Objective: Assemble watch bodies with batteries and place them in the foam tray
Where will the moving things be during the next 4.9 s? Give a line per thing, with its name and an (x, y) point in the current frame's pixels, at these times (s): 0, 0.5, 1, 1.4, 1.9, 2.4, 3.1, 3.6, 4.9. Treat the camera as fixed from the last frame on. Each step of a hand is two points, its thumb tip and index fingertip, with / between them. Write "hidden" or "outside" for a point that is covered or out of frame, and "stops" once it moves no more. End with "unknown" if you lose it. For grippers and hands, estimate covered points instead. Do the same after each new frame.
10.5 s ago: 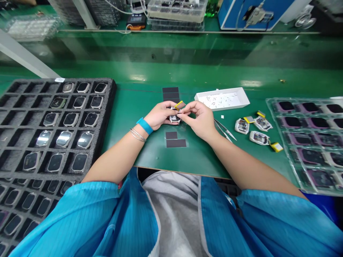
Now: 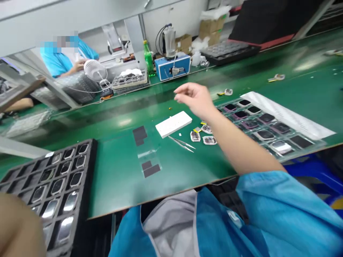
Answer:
watch body with yellow battery: (228, 92) (208, 87) (197, 84) (144, 144) (135, 146) (139, 146) (135, 146) (136, 148) (140, 147)

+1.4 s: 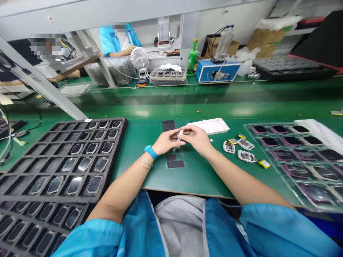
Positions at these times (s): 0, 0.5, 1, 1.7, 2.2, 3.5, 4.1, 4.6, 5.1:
watch body with yellow battery: (180, 135) (175, 134) (176, 135) (176, 133) (176, 135) (176, 136) (176, 135) (178, 138) (181, 144)
left hand: (186, 144)/(184, 129) (178, 141)/(178, 129) (180, 143)/(178, 130) (175, 137)/(174, 127) (176, 139)/(175, 128) (179, 139)/(175, 130) (179, 135)/(175, 127) (186, 140)/(180, 129) (185, 146)/(185, 136)
right hand: (175, 136)/(180, 129) (179, 137)/(179, 138) (178, 139)/(179, 141) (203, 124)/(203, 127) (185, 134)/(184, 135) (182, 136)/(183, 137) (182, 145)/(181, 140) (189, 136)/(190, 128) (181, 139)/(182, 131)

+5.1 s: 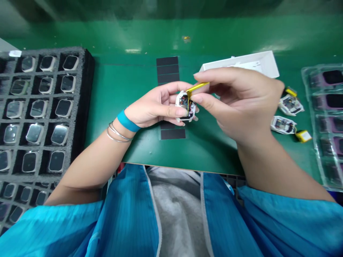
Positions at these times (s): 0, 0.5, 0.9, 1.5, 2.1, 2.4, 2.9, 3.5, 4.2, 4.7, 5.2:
watch body with yellow battery: (185, 106) (182, 103) (164, 97) (166, 108) (167, 103) (172, 101) (172, 99) (174, 101) (173, 103) (174, 102) (175, 100)
left hand: (193, 109)/(193, 89) (188, 100)/(192, 94) (171, 92)/(173, 89) (173, 106)/(175, 101) (175, 99)/(173, 95) (175, 97)/(178, 93) (174, 94)/(177, 90) (176, 95)/(175, 93) (176, 97)/(176, 95) (178, 98)/(179, 94) (181, 105)/(185, 93)
right hand: (188, 95)/(192, 77) (182, 92)/(187, 82) (176, 114)/(175, 116) (173, 117)/(171, 117) (193, 90)/(201, 95) (180, 95)/(188, 97) (190, 90)/(188, 93) (174, 102)/(188, 90) (176, 103)/(191, 93) (179, 100)/(189, 83) (185, 89)/(184, 89)

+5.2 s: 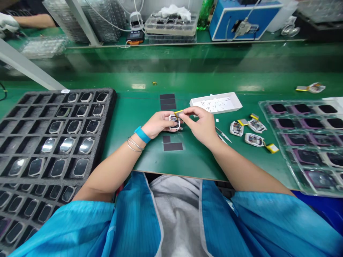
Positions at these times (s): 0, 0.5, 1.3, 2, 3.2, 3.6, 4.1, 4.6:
watch body with yellow battery: (174, 122) (175, 118) (177, 115) (9, 150) hidden (26, 146) stops
watch body with yellow battery: (316, 88) (316, 88) (185, 76) hidden hidden (197, 94) (173, 111) (172, 114)
left hand: (179, 125)/(181, 117) (172, 117)/(180, 112) (181, 116)/(182, 108) (32, 147)/(20, 141) (165, 110)/(164, 103) (180, 119)/(175, 99) (175, 117)/(176, 103) (177, 124)/(173, 104)
right hand: (180, 115)/(180, 115) (177, 117)/(172, 120) (172, 124)/(177, 108) (170, 119)/(174, 112) (270, 76)/(282, 74) (192, 99)/(197, 84) (178, 113)/(181, 113) (176, 119)/(177, 120)

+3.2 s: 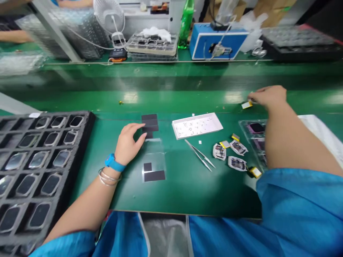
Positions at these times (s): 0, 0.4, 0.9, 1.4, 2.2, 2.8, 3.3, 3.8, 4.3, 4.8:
watch body with yellow battery: hidden (177, 117) (154, 136) (152, 140) (150, 139) (156, 145) (159, 145) (151, 141) (145, 153) (141, 155)
left hand: (145, 134)/(145, 126) (158, 148)/(154, 124) (149, 152)/(153, 132) (152, 159)/(150, 133) (147, 155)/(147, 133) (148, 161)/(156, 140) (158, 150)/(160, 142) (149, 142)/(151, 138) (144, 159)/(146, 155) (140, 162)/(145, 157)
right hand: (245, 96)/(255, 95) (170, 127)/(173, 112) (153, 147)/(159, 143) (153, 150)/(154, 151) (154, 148)/(158, 140) (156, 154)/(158, 137) (156, 144)/(153, 137) (154, 148)/(156, 148) (152, 162)/(151, 163) (151, 162)/(151, 165)

